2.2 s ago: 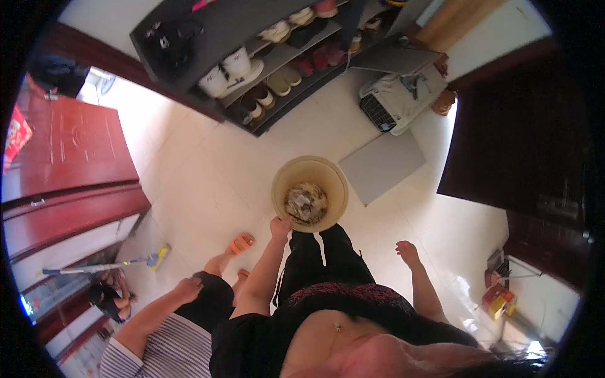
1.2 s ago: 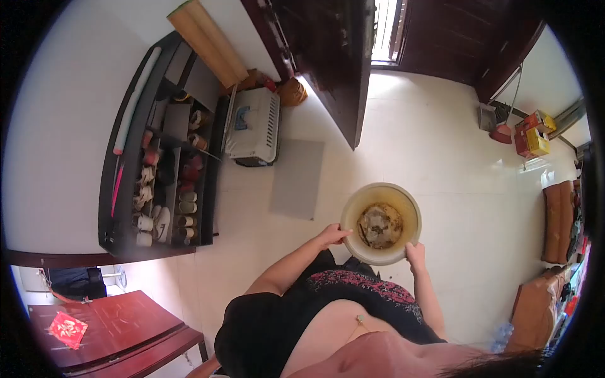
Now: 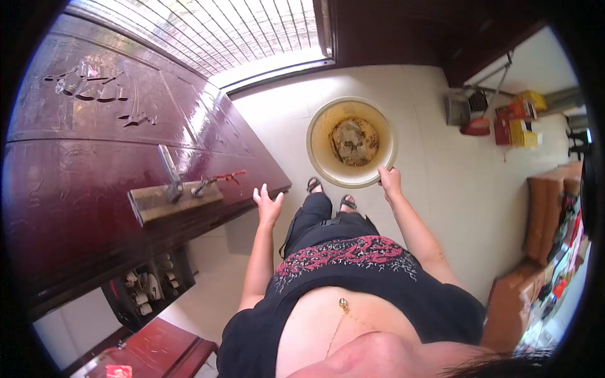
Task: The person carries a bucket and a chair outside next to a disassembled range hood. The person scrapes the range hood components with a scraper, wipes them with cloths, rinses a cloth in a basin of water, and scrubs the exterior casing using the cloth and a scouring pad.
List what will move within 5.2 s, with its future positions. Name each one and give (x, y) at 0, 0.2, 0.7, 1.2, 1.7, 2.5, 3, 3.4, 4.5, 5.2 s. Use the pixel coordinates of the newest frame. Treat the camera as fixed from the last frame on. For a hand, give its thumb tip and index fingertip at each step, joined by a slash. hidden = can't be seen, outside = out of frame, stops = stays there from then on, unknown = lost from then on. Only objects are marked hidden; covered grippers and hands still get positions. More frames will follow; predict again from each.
beige plastic bucket: (352, 143) (342, 115) (318, 47) outside outside outside outside outside outside outside
dark red metal door: (142, 156) (120, 168) (120, 168) (120, 168) (120, 168) hidden hidden hidden hidden hidden
bamboo door curtain: (236, 33) (236, 33) (236, 33) (236, 33) outside outside outside outside hidden hidden
left hand: (281, 194)/(262, 184) (286, 161)/(267, 151) (272, 42)/(258, 37) outside outside outside outside outside outside outside
right hand: (379, 166)/(377, 171) (371, 130)/(370, 139) (346, 59)/(344, 65) (310, 4)/(307, 8) outside (310, 6)/(309, 8) (315, 5)/(314, 7) (341, 6)/(339, 7) outside outside

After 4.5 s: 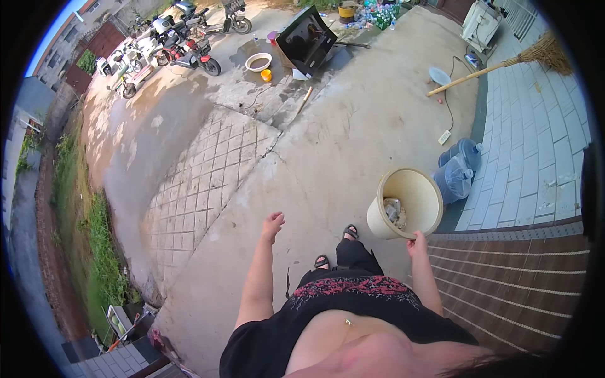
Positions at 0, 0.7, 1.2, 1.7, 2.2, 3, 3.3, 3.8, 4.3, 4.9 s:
beige plastic bucket: (405, 203) (375, 94) (370, 48) (385, 34) (393, 22) (412, 28) (405, 17) (392, 1) (384, 2) outside
left hand: (282, 214)/(281, 213) (287, 175)/(285, 180) (285, 62)/(283, 64) (320, 60)/(317, 64) (324, 31)/(322, 33) (342, 18)/(339, 21) (348, 8)/(346, 10) (358, 1)/(356, 4) (348, 8)/(347, 10) (346, 6)/(345, 8)
right hand: (414, 230)/(412, 231) (388, 107)/(387, 109) (383, 57)/(382, 59) (395, 40)/(395, 42) (401, 27)/(401, 29) (418, 31)/(419, 32) (413, 21)/(413, 22) (401, 3)/(401, 4) (391, 3)/(392, 5) outside

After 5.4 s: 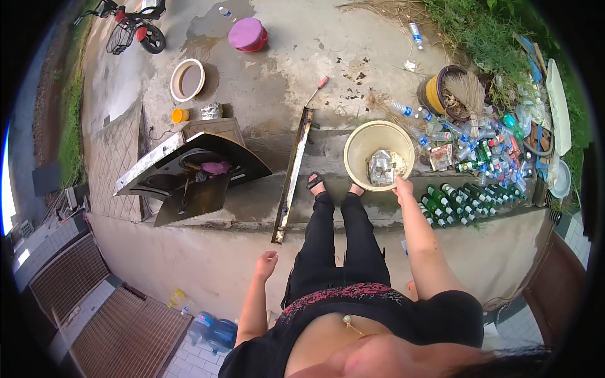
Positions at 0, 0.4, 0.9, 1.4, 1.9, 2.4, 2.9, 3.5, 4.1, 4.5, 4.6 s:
beige plastic bucket: (379, 156) (346, 121) (345, 108) (348, 115) stops
left hand: (276, 256)/(274, 252) (284, 259)/(283, 259) (286, 245)/(287, 245) (291, 239)/(293, 239) (297, 247)/(298, 246) (278, 267)/(278, 265) (254, 271)/(254, 268) (253, 268)/(254, 266) (223, 241)/(220, 238) (202, 191)/(196, 189) (192, 174)/(186, 172)
right hand: (395, 175)/(395, 176) (360, 138)/(360, 138) (355, 124)/(355, 125) (363, 138)/(369, 137) (377, 183)/(378, 178) (410, 169)/(410, 166) (333, 186)/(333, 179) (377, 177)/(376, 171) (381, 172)/(381, 168) (378, 123)/(378, 119) (397, 125)/(397, 124)

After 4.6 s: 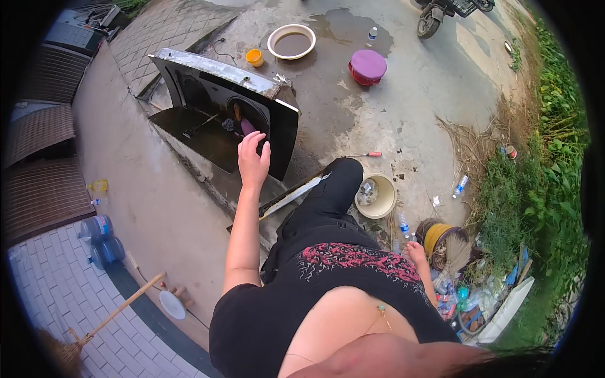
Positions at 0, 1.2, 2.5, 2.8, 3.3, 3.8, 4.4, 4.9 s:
wooden-handled scraper: (237, 112) (237, 112) (237, 112) (237, 112) (212, 112) (218, 112) (217, 109) (217, 106)
left hand: (266, 143)/(263, 136) (254, 61)/(242, 61) (255, 124)/(253, 128) (248, 125)/(241, 136) (236, 118)/(231, 124) (229, 122)/(224, 131) (241, 79)/(234, 92) (233, 83)/(224, 89)
right hand: (406, 244)/(406, 242) (395, 35)/(393, 35) (218, 36)/(213, 40) (204, 74)/(199, 78) (225, 106)/(223, 115) (216, 107)/(217, 111) (219, 114)/(220, 120) (241, 45)/(240, 45)

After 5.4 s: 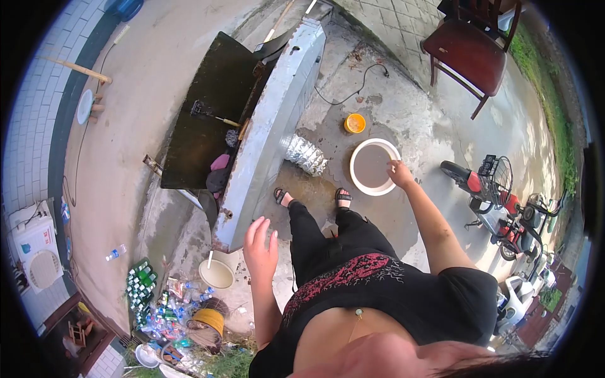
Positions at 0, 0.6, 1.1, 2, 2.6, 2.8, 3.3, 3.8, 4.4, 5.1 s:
dark red wooden chair: (468, 49) (468, 49) (478, 124) (415, 243) (362, 257) (344, 256) (347, 243) (351, 228) (351, 252) (360, 257)
left hand: (275, 233)/(268, 222) (390, 187)/(382, 173) (442, 149)/(443, 150) (336, 245)/(329, 245) (286, 243)/(283, 244) (276, 247)/(275, 251) (278, 236)/(279, 242) (277, 231)/(280, 234) (281, 249)/(265, 240) (269, 274)/(258, 267)
right hand: (388, 171)/(388, 163) (518, 117)/(528, 131) (546, 143)/(545, 137) (530, 298)/(535, 276) (445, 362)/(450, 328) (420, 352)/(419, 323) (399, 327)/(400, 302) (408, 312)/(407, 288) (397, 318)/(406, 304) (386, 319)/(393, 314)

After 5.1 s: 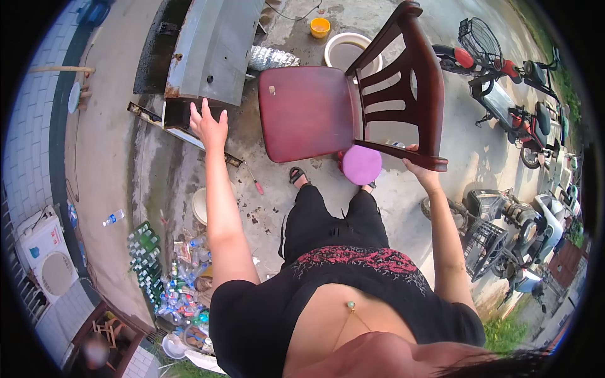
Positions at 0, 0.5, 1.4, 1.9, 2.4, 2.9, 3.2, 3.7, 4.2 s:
dark red wooden chair: (348, 112) (334, 100) (331, 88) (335, 92) (361, 104) (376, 113) (381, 111) stops
left hand: (224, 112)/(206, 98) (360, 219)/(346, 212) (393, 281)/(390, 281) (348, 247)/(340, 245) (303, 216)/(297, 209) (276, 198)/(270, 192) (224, 160)/(220, 155) (149, 117)/(145, 112) (152, 92)/(151, 91)
right hand: (403, 160)/(409, 149) (418, 170)/(412, 157) (408, 164)/(403, 151) (429, 123)/(407, 130) (447, 137)/(437, 140) (487, 135)/(476, 131) (470, 59)/(471, 50) (206, 50)/(202, 44) (185, 31)/(186, 30)

